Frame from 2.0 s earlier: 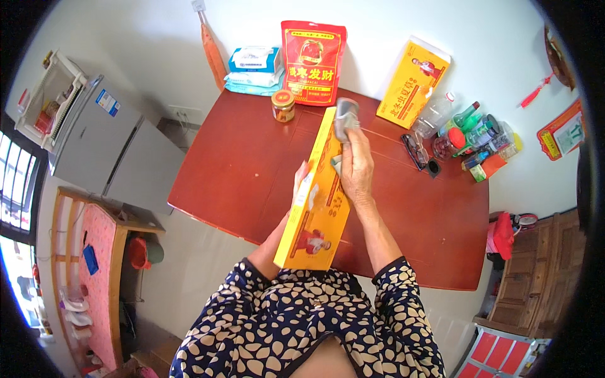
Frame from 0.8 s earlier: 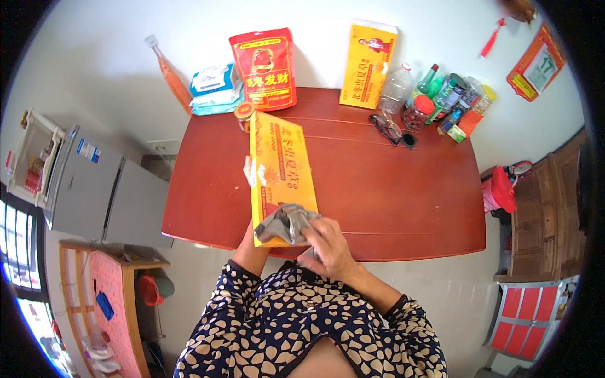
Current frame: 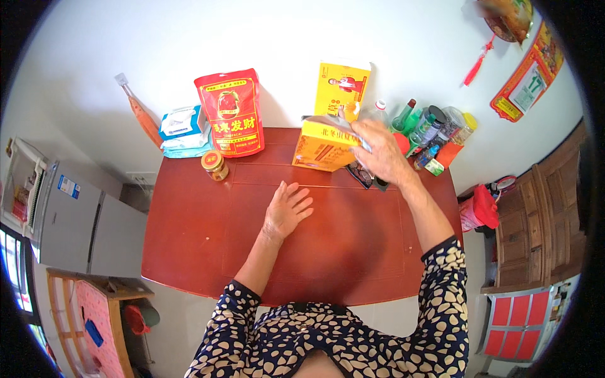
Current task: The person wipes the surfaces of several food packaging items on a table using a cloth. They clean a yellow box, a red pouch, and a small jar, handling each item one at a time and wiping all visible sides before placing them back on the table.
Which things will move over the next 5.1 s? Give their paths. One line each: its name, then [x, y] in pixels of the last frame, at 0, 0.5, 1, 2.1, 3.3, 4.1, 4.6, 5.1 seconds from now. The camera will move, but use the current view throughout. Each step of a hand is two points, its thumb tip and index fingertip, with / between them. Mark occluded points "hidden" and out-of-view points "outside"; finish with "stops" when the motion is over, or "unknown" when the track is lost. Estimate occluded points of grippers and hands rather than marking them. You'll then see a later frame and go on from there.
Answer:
flat yellow box: [325, 145] [336, 120] [337, 114] [342, 111] stops
gray cloth: [338, 123] [347, 89] [352, 94] [313, 197] [279, 232] [243, 220] [289, 187] [261, 233]
red food pouch: [232, 112] [232, 112] [232, 112] [245, 117] [290, 237] stops
left hand: [282, 181]/[297, 183] [307, 149]/[297, 137] [319, 139]/[314, 131] [219, 96]/[222, 98] [258, 217]/[258, 227] [259, 223]/[263, 217] [257, 219]/[266, 220] [252, 220]/[259, 219]
right hand: [355, 149]/[353, 127] [358, 106]/[352, 88] [365, 107]/[361, 93] [323, 198]/[321, 191] [290, 233]/[283, 217] [256, 213]/[249, 205] [301, 191]/[295, 180] [282, 245]/[275, 236]

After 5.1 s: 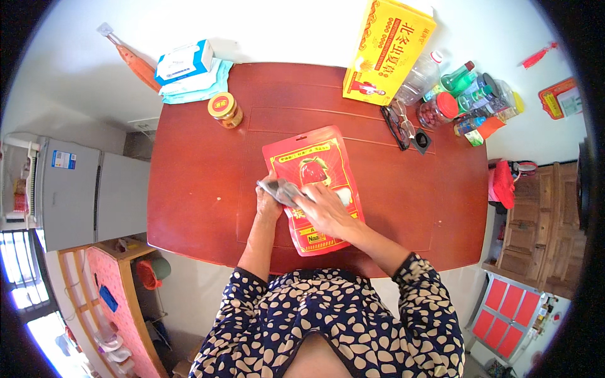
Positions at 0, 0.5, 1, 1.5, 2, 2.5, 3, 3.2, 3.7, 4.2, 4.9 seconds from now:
gray cloth: [283, 192] [317, 145] [312, 228] [285, 177] [297, 269] [316, 243] [324, 174] [331, 227] [284, 214] [299, 153] [368, 185]
left hand: [270, 173]/[278, 170] [271, 167]/[282, 167] [272, 167]/[284, 166] [274, 166]/[288, 165] [273, 162]/[287, 160] [272, 162]/[284, 159] [270, 163]/[282, 160] [269, 163]/[282, 161] [272, 165]/[287, 164] [276, 169]/[285, 168] [284, 173]/[288, 168]
right hand: [306, 207]/[299, 197] [333, 163]/[330, 147] [334, 234]/[324, 222] [296, 191]/[286, 181] [315, 263]/[306, 261] [336, 252]/[322, 250] [341, 200]/[337, 181] [351, 245]/[343, 232] [296, 226]/[288, 218] [317, 154]/[311, 141] [368, 174]/[364, 173]

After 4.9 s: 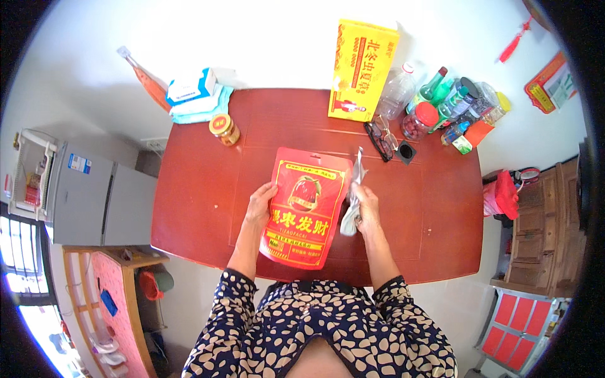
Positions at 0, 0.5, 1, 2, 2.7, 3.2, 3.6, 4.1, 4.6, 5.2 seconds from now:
gray cloth: [354, 196] [294, 194] [285, 231] [310, 162] [239, 216] [250, 219] [318, 164] [307, 214] [310, 155] [267, 242]
red food pouch: [304, 208] [295, 182] [296, 214] [294, 221] [300, 212] [299, 209] [296, 208] [297, 204] [296, 208] [301, 202]
left hand: [276, 186]/[279, 182] [240, 167]/[263, 155] [249, 222]/[258, 214] [249, 225]/[266, 218] [228, 229]/[258, 215] [234, 225]/[255, 213] [259, 223]/[263, 214] [254, 218]/[265, 212] [258, 216]/[274, 211] [251, 213]/[273, 211]
right hand: [352, 185]/[349, 185] [314, 214]/[303, 203] [304, 250]/[292, 226] [317, 166]/[321, 161] [254, 227]/[251, 218] [267, 232]/[264, 221] [327, 185]/[333, 171] [306, 240]/[312, 226] [312, 180]/[320, 163] [275, 255]/[270, 251]

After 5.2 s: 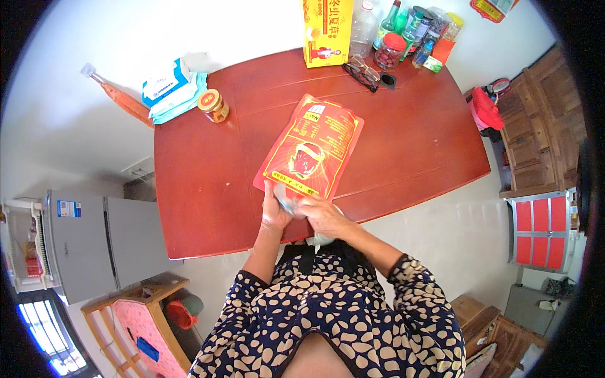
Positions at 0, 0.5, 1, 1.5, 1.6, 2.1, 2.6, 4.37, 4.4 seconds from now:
gray cloth: [291, 201] [294, 119] [294, 118] [274, 154] [279, 177] [333, 139] [308, 146] [325, 141] [320, 148]
left hand: [264, 181]/[286, 171] [276, 180]/[288, 172] [276, 183]/[287, 175] [270, 181]/[286, 171] stops
right hand: [305, 211]/[298, 210] [305, 132]/[306, 116] [308, 115]/[307, 110] [286, 162]/[286, 151] [290, 185]/[291, 174] [299, 154]/[296, 131] [295, 163]/[293, 144] [316, 157]/[313, 137] [313, 165]/[308, 145]

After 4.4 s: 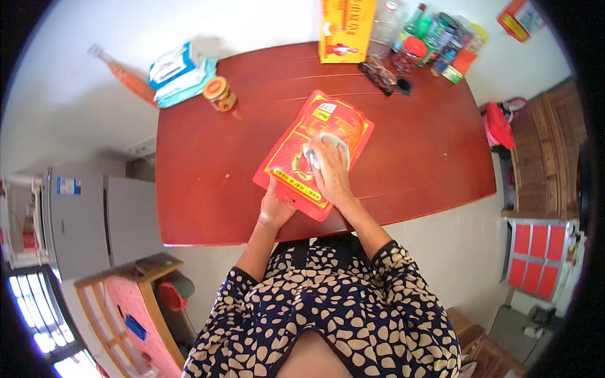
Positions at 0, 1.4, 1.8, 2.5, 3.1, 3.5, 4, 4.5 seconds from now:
gray cloth: [325, 149] [302, 124] [297, 144] [301, 121] [343, 125] [340, 121] [292, 164] [280, 240]
red food pouch: [314, 154] [314, 156] [315, 156] [312, 151] [287, 135] [281, 141] [265, 160] [249, 163]
left hand: [271, 174]/[294, 167] [273, 176]/[295, 168] [272, 176]/[294, 168] [247, 160]/[270, 153] [275, 183]/[270, 153] [284, 190]/[280, 168] [275, 217]/[271, 190] [258, 216]/[255, 191]
right hand: [316, 166]/[313, 145] [296, 134]/[293, 124] [286, 161]/[282, 149] [300, 128]/[293, 113] [329, 105]/[333, 100] [328, 114]/[339, 94] [299, 185]/[274, 164] [288, 249]/[261, 247]

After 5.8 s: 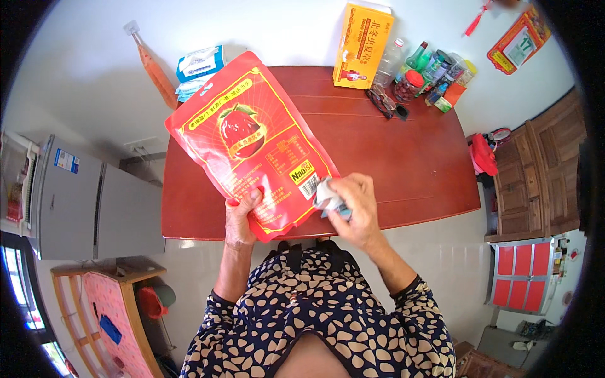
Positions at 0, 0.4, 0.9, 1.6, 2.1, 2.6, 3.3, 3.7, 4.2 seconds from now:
gray cloth: [330, 198] [329, 164] [278, 196] [271, 168] [301, 115] [322, 109] [306, 108] [257, 171] [259, 191]
red food pouch: [253, 146] [263, 146] [277, 158] [303, 170] [314, 183] [296, 178] [293, 175] [302, 174] [290, 174]
left hand: [257, 191]/[252, 174] [270, 193]/[266, 174] [242, 184]/[273, 176] [274, 209]/[292, 190] [313, 239]/[303, 198] [297, 233]/[287, 198] [296, 227]/[287, 194] [301, 226]/[289, 190] [252, 213]/[276, 189]
right hand: [325, 206]/[329, 183] [322, 179]/[326, 151] [283, 211]/[265, 198] [283, 185]/[261, 171] [301, 130]/[296, 104] [326, 121]/[329, 95] [303, 131]/[301, 107] [273, 187]/[255, 176] [271, 212]/[257, 200]

